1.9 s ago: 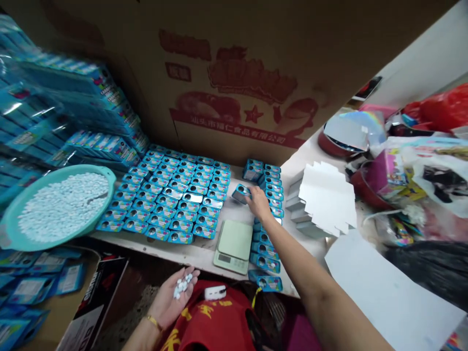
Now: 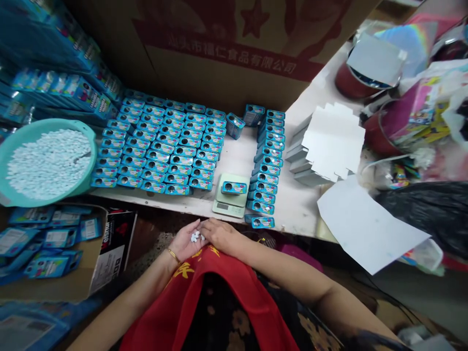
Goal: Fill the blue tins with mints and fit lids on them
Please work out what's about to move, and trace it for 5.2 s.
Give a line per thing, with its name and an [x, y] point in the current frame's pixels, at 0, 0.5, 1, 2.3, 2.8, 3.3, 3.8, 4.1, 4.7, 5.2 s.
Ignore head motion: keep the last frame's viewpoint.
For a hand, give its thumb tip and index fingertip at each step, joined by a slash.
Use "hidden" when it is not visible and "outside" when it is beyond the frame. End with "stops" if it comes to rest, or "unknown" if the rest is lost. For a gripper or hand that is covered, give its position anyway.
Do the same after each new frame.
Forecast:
blue mint tin: [234, 188] [234, 188] [234, 188] [227, 187] [228, 134] [235, 133] stops
blue mint tin: [254, 114] [254, 114] [254, 114] [254, 114] [254, 114] [250, 111] [229, 186] [232, 189] stops
handful of white mints: [196, 236] [206, 234] [205, 230] [198, 219] [180, 219] [181, 230] [199, 219] [200, 225] [202, 233] [208, 215]
left hand: [202, 222]/[206, 222] [211, 221]/[216, 221] [210, 218]/[217, 219] [201, 205]/[204, 209] [183, 208]/[184, 210] [184, 218]/[184, 221] [200, 209]/[204, 209] [203, 212]/[208, 213] [206, 221]/[209, 222] [212, 204]/[219, 202]
right hand: [205, 237]/[201, 236] [218, 236]/[212, 234] [232, 191]/[225, 190] [224, 201]/[220, 183] [233, 136]/[232, 125] [255, 109]/[253, 103] [235, 191]/[231, 179] [210, 226]/[204, 216] [209, 234]/[204, 231] [232, 189]/[226, 187]

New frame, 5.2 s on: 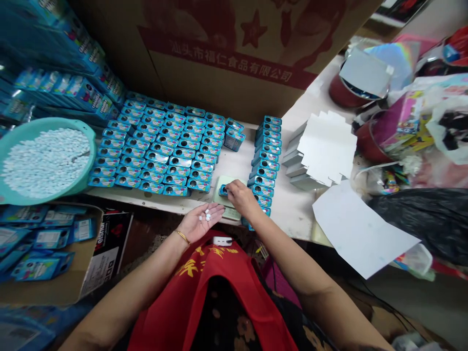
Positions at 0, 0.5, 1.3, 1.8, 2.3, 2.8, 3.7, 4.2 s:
handful of white mints: [205, 215] [193, 226] [191, 225] [194, 226] [201, 234] [200, 241] [183, 235] [177, 231]
left hand: [209, 205]/[217, 204] [195, 217]/[198, 217] [194, 217]/[196, 216] [195, 218]/[198, 217] [200, 222]/[207, 222] [202, 225]/[206, 226] [184, 226]/[187, 221] [178, 224]/[180, 217]
right hand: [230, 191]/[224, 188] [225, 215]/[220, 213] [222, 209]/[219, 208] [217, 208]/[216, 208] [208, 233]/[205, 229] [203, 239]/[200, 236] [253, 193]/[252, 187] [233, 200]/[230, 184]

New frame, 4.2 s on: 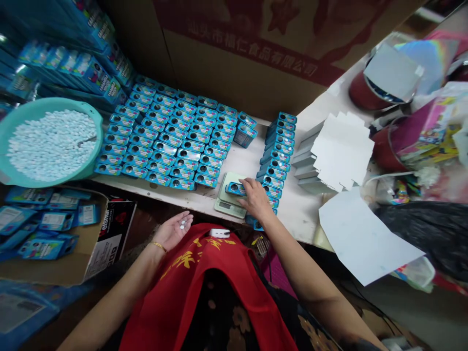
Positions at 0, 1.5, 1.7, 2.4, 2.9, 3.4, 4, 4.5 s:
blue mint tin: [237, 188] [243, 142] stops
blue mint tin: [257, 224] [260, 218] [242, 189] [243, 189] [243, 189] [241, 189] [230, 199] [236, 199]
handful of white mints: [182, 225] hidden hidden hidden [208, 225] [209, 222] [215, 204] [219, 202]
left hand: [183, 218]/[186, 212] [223, 196]/[224, 192] [218, 197]/[220, 194] [214, 215]/[222, 218] [208, 215]/[215, 215] [208, 211]/[215, 210] [217, 192]/[221, 193] [220, 193]/[222, 192]
right hand: [240, 199]/[239, 183] [270, 226]/[265, 225] [247, 196]/[245, 198] [214, 233]/[208, 230] [255, 198]/[257, 185] [244, 202]/[241, 190] [232, 209]/[223, 199] [244, 203]/[238, 191]

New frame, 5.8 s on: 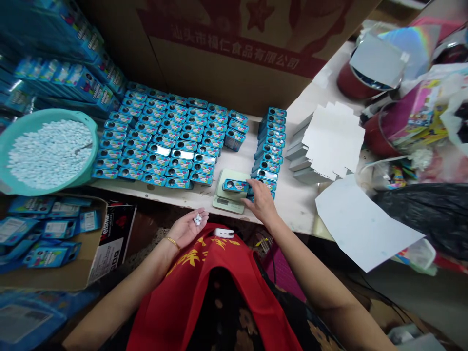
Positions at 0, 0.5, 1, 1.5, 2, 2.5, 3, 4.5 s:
blue mint tin: [235, 186] [222, 193] [227, 191] [234, 183] [238, 184] [238, 184] [234, 183] [233, 147]
blue mint tin: [261, 201] [261, 201] [261, 201] [261, 201] [261, 201] [261, 201] [261, 201] [232, 188]
handful of white mints: [197, 219] [212, 195] [214, 196] [200, 203] [202, 215] [203, 228] [199, 220] [191, 220]
left hand: [198, 214]/[202, 209] [209, 188]/[214, 188] [213, 186]/[217, 186] [201, 195]/[206, 195] [202, 228]/[206, 219] [206, 227]/[211, 217] [200, 218]/[203, 212] [192, 215]/[195, 210]
right hand: [243, 197]/[245, 182] [227, 200]/[219, 188] [232, 196]/[225, 185] [237, 190]/[237, 178] [203, 229]/[199, 225] [206, 228]/[204, 226] [237, 188]/[235, 175] [236, 193]/[237, 190]

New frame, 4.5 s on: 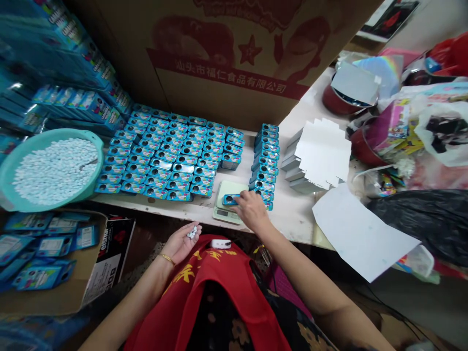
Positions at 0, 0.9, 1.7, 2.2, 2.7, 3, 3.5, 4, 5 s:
handful of white mints: [192, 232] [191, 226] [194, 224] [190, 227] [207, 240] [208, 243] [203, 240] [199, 237] [212, 210]
left hand: [193, 228]/[196, 222] [191, 221]/[193, 217] [193, 219]/[197, 214] [191, 223]/[193, 217] [214, 244]/[220, 232] [217, 248]/[223, 240] [214, 244]/[217, 240] [201, 234]/[203, 228] [211, 201]/[214, 202]
right hand: [236, 204]/[237, 201] [248, 200]/[246, 198] [241, 198]/[240, 197] [253, 199]/[251, 196] [213, 248]/[208, 240] [215, 251]/[211, 245] [225, 236]/[224, 228] [242, 208]/[241, 194] [233, 213]/[224, 203]

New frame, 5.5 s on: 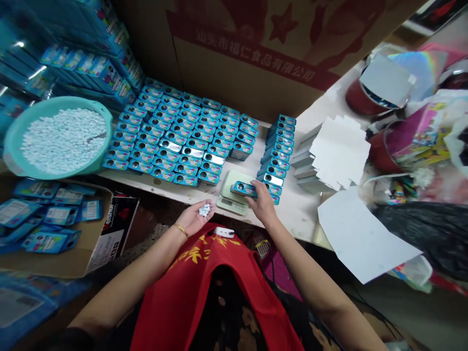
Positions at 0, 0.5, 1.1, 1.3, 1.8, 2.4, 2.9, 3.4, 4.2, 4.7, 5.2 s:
handful of white mints: [205, 210] [205, 229] [204, 230] [203, 224] [207, 211] [221, 207] [206, 213] [208, 230] [215, 218] [225, 195] [207, 198]
left hand: [206, 203]/[209, 201] [210, 217]/[212, 219] [211, 219]/[213, 220] [206, 214]/[210, 216] [208, 205]/[213, 202] [223, 198]/[230, 197] [209, 205]/[214, 203] [214, 220]/[216, 221] [221, 209]/[225, 208] [228, 186]/[232, 184] [210, 192]/[213, 187]
right hand: [247, 197]/[248, 185] [212, 231]/[211, 228] [213, 234]/[210, 231] [247, 204]/[251, 191] [235, 207]/[234, 196] [237, 200]/[234, 197] [253, 192]/[248, 189] [216, 233]/[212, 228] [221, 222]/[217, 217] [240, 192]/[235, 190] [245, 190]/[237, 187]

